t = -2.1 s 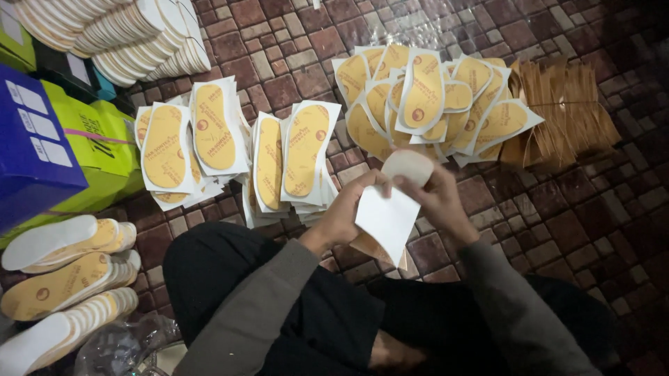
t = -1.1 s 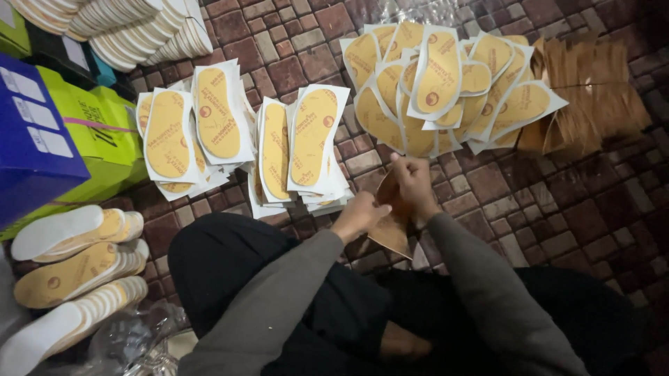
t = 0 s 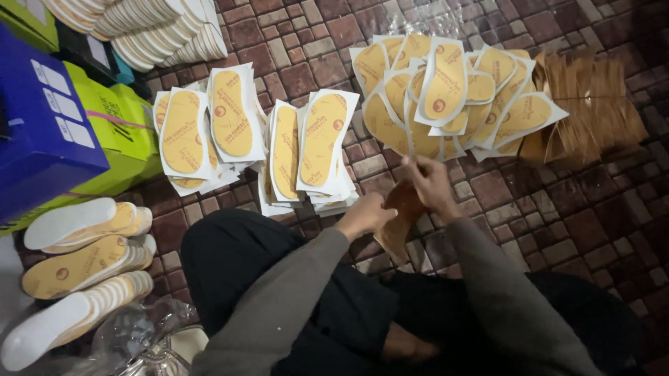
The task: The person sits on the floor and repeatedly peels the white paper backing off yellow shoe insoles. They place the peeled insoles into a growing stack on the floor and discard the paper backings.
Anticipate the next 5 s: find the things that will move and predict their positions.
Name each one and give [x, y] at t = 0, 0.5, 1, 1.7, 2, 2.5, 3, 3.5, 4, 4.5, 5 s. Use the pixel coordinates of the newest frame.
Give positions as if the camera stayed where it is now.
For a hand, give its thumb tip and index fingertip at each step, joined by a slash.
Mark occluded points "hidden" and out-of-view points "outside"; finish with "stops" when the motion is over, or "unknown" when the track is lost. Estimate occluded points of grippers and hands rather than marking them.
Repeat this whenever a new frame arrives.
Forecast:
yellow insole on copper foil sheet: [400, 212] [418, 153] [411, 151] [412, 156] [413, 153] [422, 185] [412, 179] [418, 182] [420, 192] [407, 193] [386, 216]
left hand: [405, 214]/[388, 218] [437, 190]/[407, 154] [421, 153]/[406, 161] [421, 158]/[418, 158] [416, 150]/[416, 151] [409, 198]/[421, 178] [403, 186]/[410, 162] [413, 182]/[420, 160] [428, 194]/[425, 177] [384, 220]/[382, 202] [382, 218]/[374, 220]
right hand: [404, 159]/[412, 179] [444, 145]/[445, 138] [418, 158]/[426, 150] [424, 159]/[423, 160] [431, 155]/[419, 161] [442, 140]/[444, 130] [422, 173]/[421, 174] [422, 220]/[420, 216] [443, 146]/[449, 138] [435, 157]/[439, 151] [372, 185]/[377, 180]

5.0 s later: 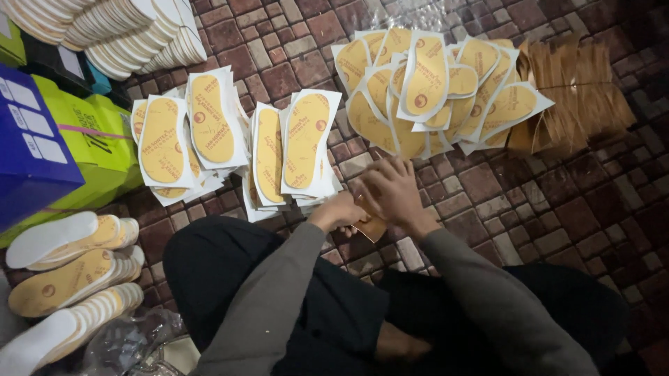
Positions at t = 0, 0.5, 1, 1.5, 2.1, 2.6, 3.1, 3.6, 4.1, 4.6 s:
yellow insole on copper foil sheet: [373, 214] [382, 194] [382, 196] [382, 197] [386, 193] [378, 162] [377, 133] [422, 72] [376, 101] [376, 101]
yellow insole on copper foil sheet: [305, 141] [305, 141] [305, 141] [305, 141] [305, 141] [305, 141] [305, 141] [303, 132] [331, 110] [410, 167]
left hand: [370, 217]/[362, 219] [374, 206]/[363, 197] [366, 214]/[361, 211] [369, 212]/[358, 218] [374, 210]/[372, 198] [350, 130]/[363, 147] [364, 130]/[360, 131] [324, 164]/[306, 129] [327, 142]/[311, 109] [403, 179]/[407, 178]
right hand: [357, 184]/[361, 179] [400, 160]/[403, 153] [366, 167]/[368, 187] [386, 141]/[387, 162] [393, 135]/[400, 154] [392, 179]/[388, 167] [390, 171]/[390, 159] [431, 86]/[459, 63] [421, 121]/[434, 94] [424, 124]/[427, 109]

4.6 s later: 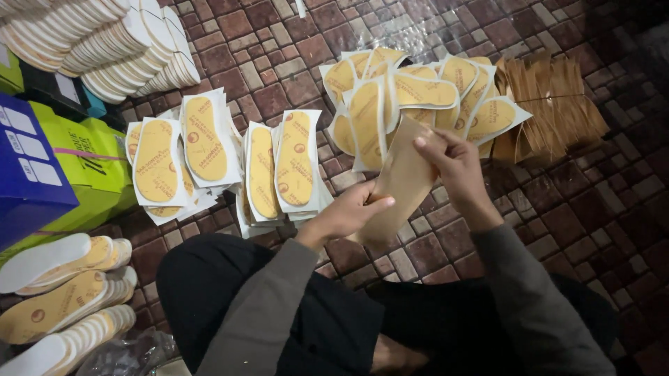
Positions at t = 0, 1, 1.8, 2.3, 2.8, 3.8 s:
yellow insole on copper foil sheet: [398, 183] [383, 217] [382, 184] [408, 192] [403, 185] [400, 195]
left hand: [392, 194]/[396, 193] [383, 193]/[380, 147] [385, 191]/[389, 168] [398, 226]/[410, 189] [396, 208]/[398, 204] [395, 218]/[401, 205]
right hand: [409, 141]/[412, 127] [391, 191]/[393, 189] [369, 242]/[360, 223] [418, 146]/[411, 143] [402, 169]/[405, 142] [407, 161]/[409, 125]

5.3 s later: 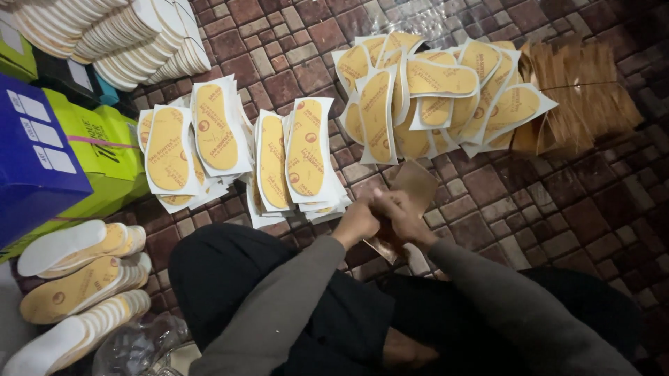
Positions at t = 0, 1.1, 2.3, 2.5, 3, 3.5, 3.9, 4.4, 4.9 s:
yellow insole on copper foil sheet: [399, 209] [401, 209] [391, 197] [400, 148] [421, 178] [418, 192] [410, 198] [400, 191] [415, 185]
left hand: [387, 222]/[379, 207] [401, 223]/[383, 225] [382, 173]/[382, 185] [363, 123]/[365, 126] [397, 188]/[401, 167] [402, 188]/[406, 174] [402, 193]/[400, 157] [403, 191]/[396, 134] [404, 192]/[413, 149]
right hand: [373, 194]/[380, 217] [416, 142]/[423, 173] [413, 191]/[404, 181] [412, 163]/[413, 148] [444, 131]/[458, 141] [433, 135]/[442, 124] [426, 147]/[422, 149] [401, 208]/[404, 217] [419, 181]/[419, 173]

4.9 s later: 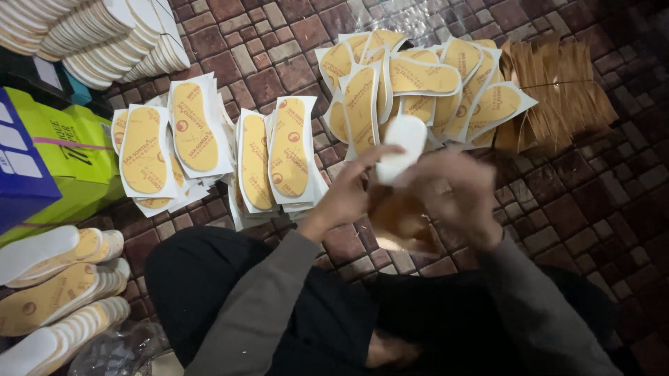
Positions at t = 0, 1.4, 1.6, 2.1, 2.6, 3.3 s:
yellow insole on copper foil sheet: [401, 185] [388, 203] [389, 206] [389, 208] [386, 206] [377, 137]
left hand: [391, 192]/[399, 149] [374, 216]/[362, 204] [368, 223]/[363, 213] [372, 221]/[362, 212] [374, 216]/[367, 213] [324, 129]/[350, 148]
right hand: [406, 180]/[405, 173] [347, 199]/[341, 200] [353, 188]/[361, 207] [362, 173]/[372, 194] [397, 146]/[401, 164] [405, 170]/[401, 151]

